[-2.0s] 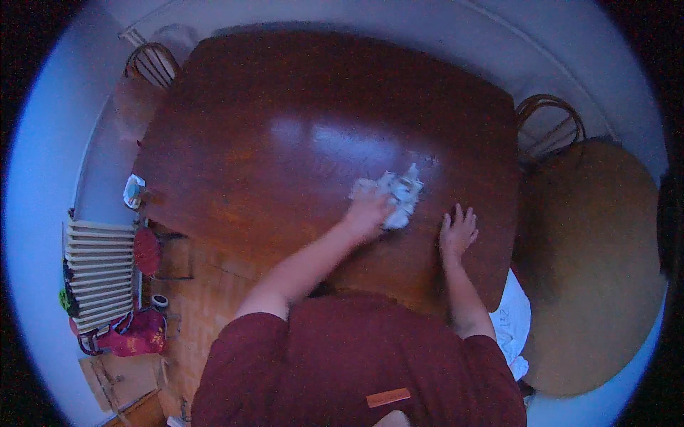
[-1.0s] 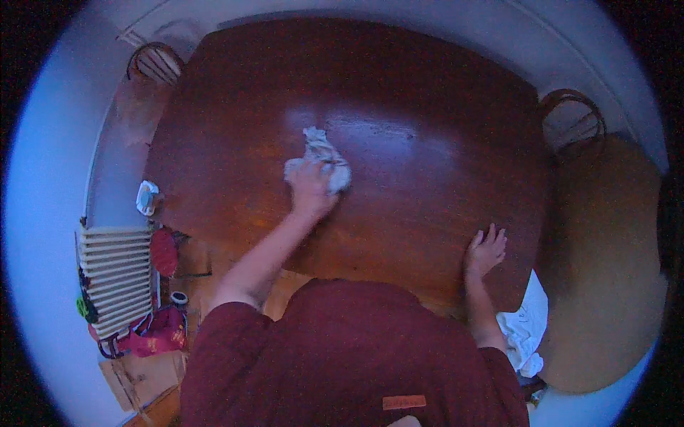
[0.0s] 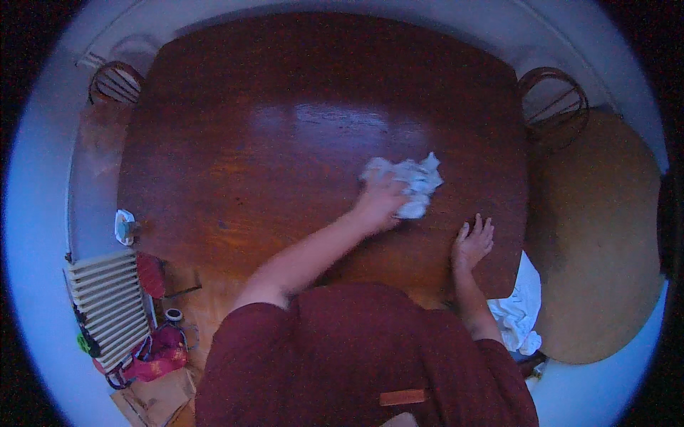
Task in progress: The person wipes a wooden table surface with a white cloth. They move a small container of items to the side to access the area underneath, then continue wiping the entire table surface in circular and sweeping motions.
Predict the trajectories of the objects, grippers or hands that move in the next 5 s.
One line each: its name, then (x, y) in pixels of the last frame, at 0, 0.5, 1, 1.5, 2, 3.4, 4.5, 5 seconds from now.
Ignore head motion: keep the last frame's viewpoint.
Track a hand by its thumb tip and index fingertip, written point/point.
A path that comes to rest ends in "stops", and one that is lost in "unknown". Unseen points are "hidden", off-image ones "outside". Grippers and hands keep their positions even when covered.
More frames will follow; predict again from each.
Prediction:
white cloth: (407, 184) (409, 172) (303, 162) (226, 167) (286, 158) (277, 121) (442, 152) (404, 143)
left hand: (391, 217)/(400, 198) (401, 202)/(407, 185) (322, 193)/(318, 173) (252, 179)/(239, 169) (291, 180)/(286, 162) (299, 144)/(291, 132) (428, 170)/(434, 160) (393, 165)/(395, 151)

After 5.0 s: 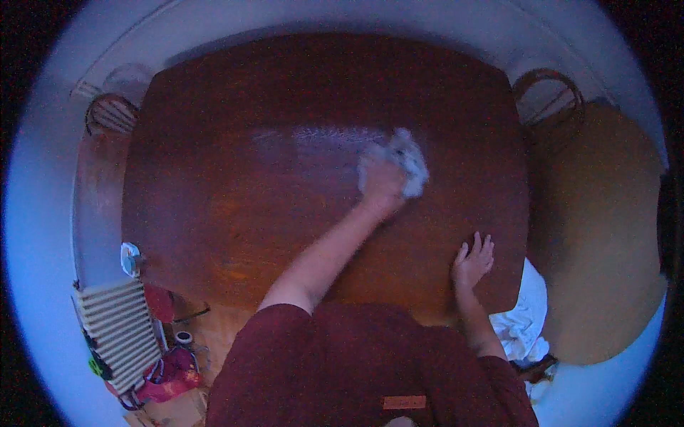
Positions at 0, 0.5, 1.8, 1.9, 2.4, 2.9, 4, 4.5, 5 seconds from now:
white cloth: (399, 164) (295, 153) (276, 200) (322, 210) (218, 205) (253, 223) (317, 214) (221, 189) (178, 187)
left hand: (388, 188)/(390, 174) (313, 168)/(307, 161) (291, 218)/(287, 210) (329, 230)/(326, 222) (232, 228)/(227, 220) (241, 223)/(242, 216) (300, 234)/(303, 224) (234, 210)/(232, 202) (192, 205)/(190, 200)
right hand: (466, 245)/(479, 234) (467, 244)/(480, 233) (472, 242)/(485, 232) (473, 241)/(486, 232) (424, 253)/(438, 241) (411, 254)/(424, 243) unknown

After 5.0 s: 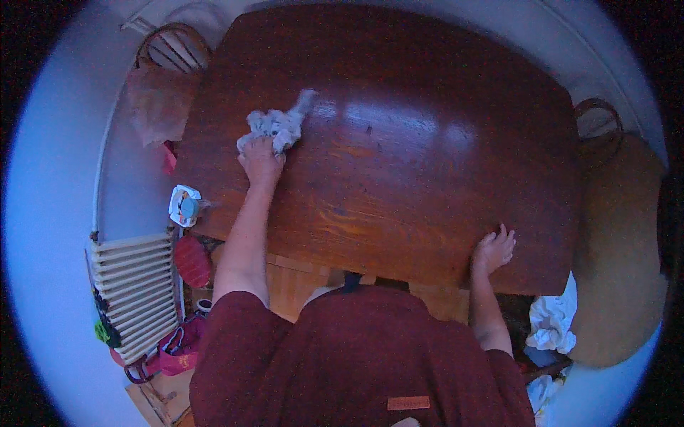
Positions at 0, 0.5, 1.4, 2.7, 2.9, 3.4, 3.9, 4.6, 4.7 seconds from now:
white cloth: (276, 128) (334, 171) (277, 134) (425, 190) (412, 179) (334, 152) (259, 159) (242, 134) (239, 135)
left hand: (290, 151)/(289, 145) (319, 182)/(319, 174) (292, 159)/(289, 152) (417, 203)/(423, 177) (344, 217)/(345, 198) (224, 250)/(230, 246) (214, 232)/(229, 226) (211, 236)/(225, 238) (209, 238)/(222, 239)
right hand: (494, 235)/(505, 226) (500, 235)/(510, 226) (499, 234)/(509, 226) (417, 205)/(437, 180) (383, 197)/(404, 170) (345, 183)/(343, 156) (275, 185)/(265, 163) (252, 159)/(242, 138) (246, 159)/(236, 139)

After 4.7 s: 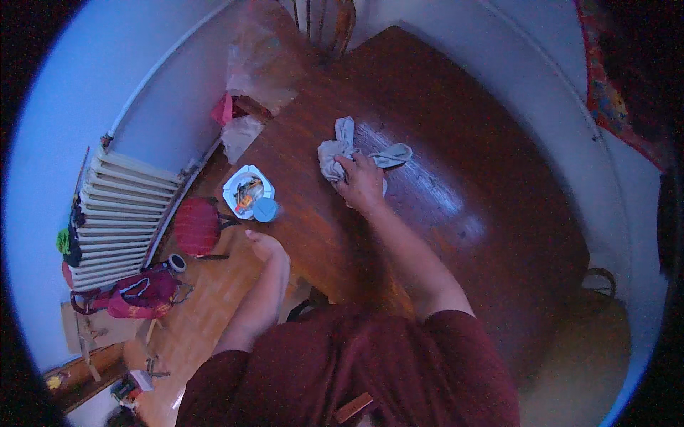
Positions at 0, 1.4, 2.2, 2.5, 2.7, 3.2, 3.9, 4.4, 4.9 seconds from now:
white cloth: (347, 156) (336, 122) (359, 118) (419, 175) (349, 116) (427, 209) (438, 234) (399, 179) (409, 166)
right hand: (340, 185)/(341, 158) (334, 142)/(330, 122) (363, 141)/(361, 121) (411, 202)/(415, 178) (342, 136)/(342, 114) (420, 233)/(423, 210) (422, 256)/(431, 235) (397, 208)/(398, 185) (398, 189)/(401, 167)

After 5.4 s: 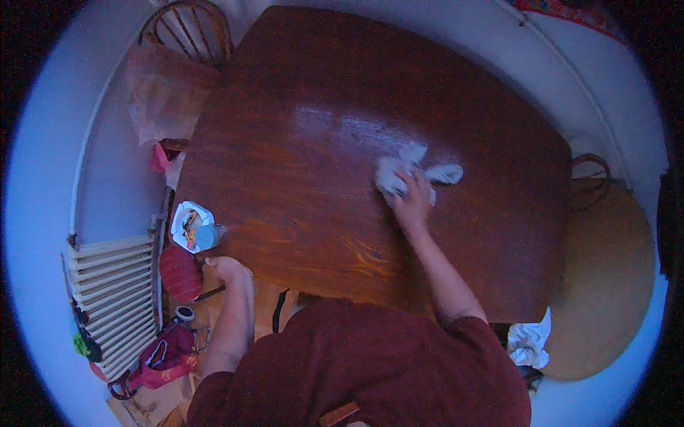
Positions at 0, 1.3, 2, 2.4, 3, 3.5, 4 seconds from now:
white cloth: (407, 175) (442, 178) (447, 166) (441, 168) (389, 162) (369, 158) (482, 193)
left hand: (206, 257)/(216, 265) (200, 252)/(209, 260) (199, 242)/(208, 250) (198, 242)/(206, 249) (195, 244)/(202, 251) (194, 242)/(201, 249) (200, 247)/(214, 244)
right hand: (393, 196)/(399, 173) (418, 188)/(426, 173) (423, 168)/(433, 157) (438, 189)/(442, 173) (389, 188)/(393, 172) (360, 192)/(358, 175) (469, 207)/(472, 193)

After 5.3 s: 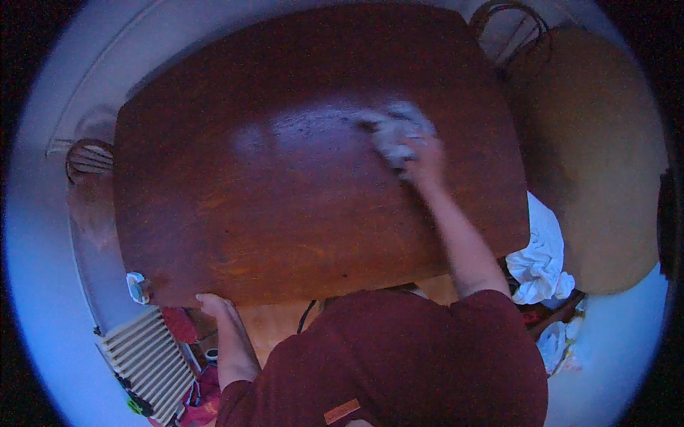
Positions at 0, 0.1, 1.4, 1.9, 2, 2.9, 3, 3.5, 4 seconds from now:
white cloth: (398, 132) (442, 135) (425, 150) (324, 193) (400, 166) (437, 153) (349, 169) (469, 160) (436, 138)
left hand: (197, 295)/(205, 297) (198, 292)/(206, 297) (198, 294)/(186, 297) (258, 247)/(241, 234) stops
right hand: (409, 161)/(401, 141) (440, 159)/(437, 139) (430, 179)/(425, 158) (340, 208)/(328, 197) (402, 186)/(403, 172) (421, 174)/(423, 160) (341, 187)/(346, 178) (464, 180)/(464, 161) (440, 162)/(439, 142)

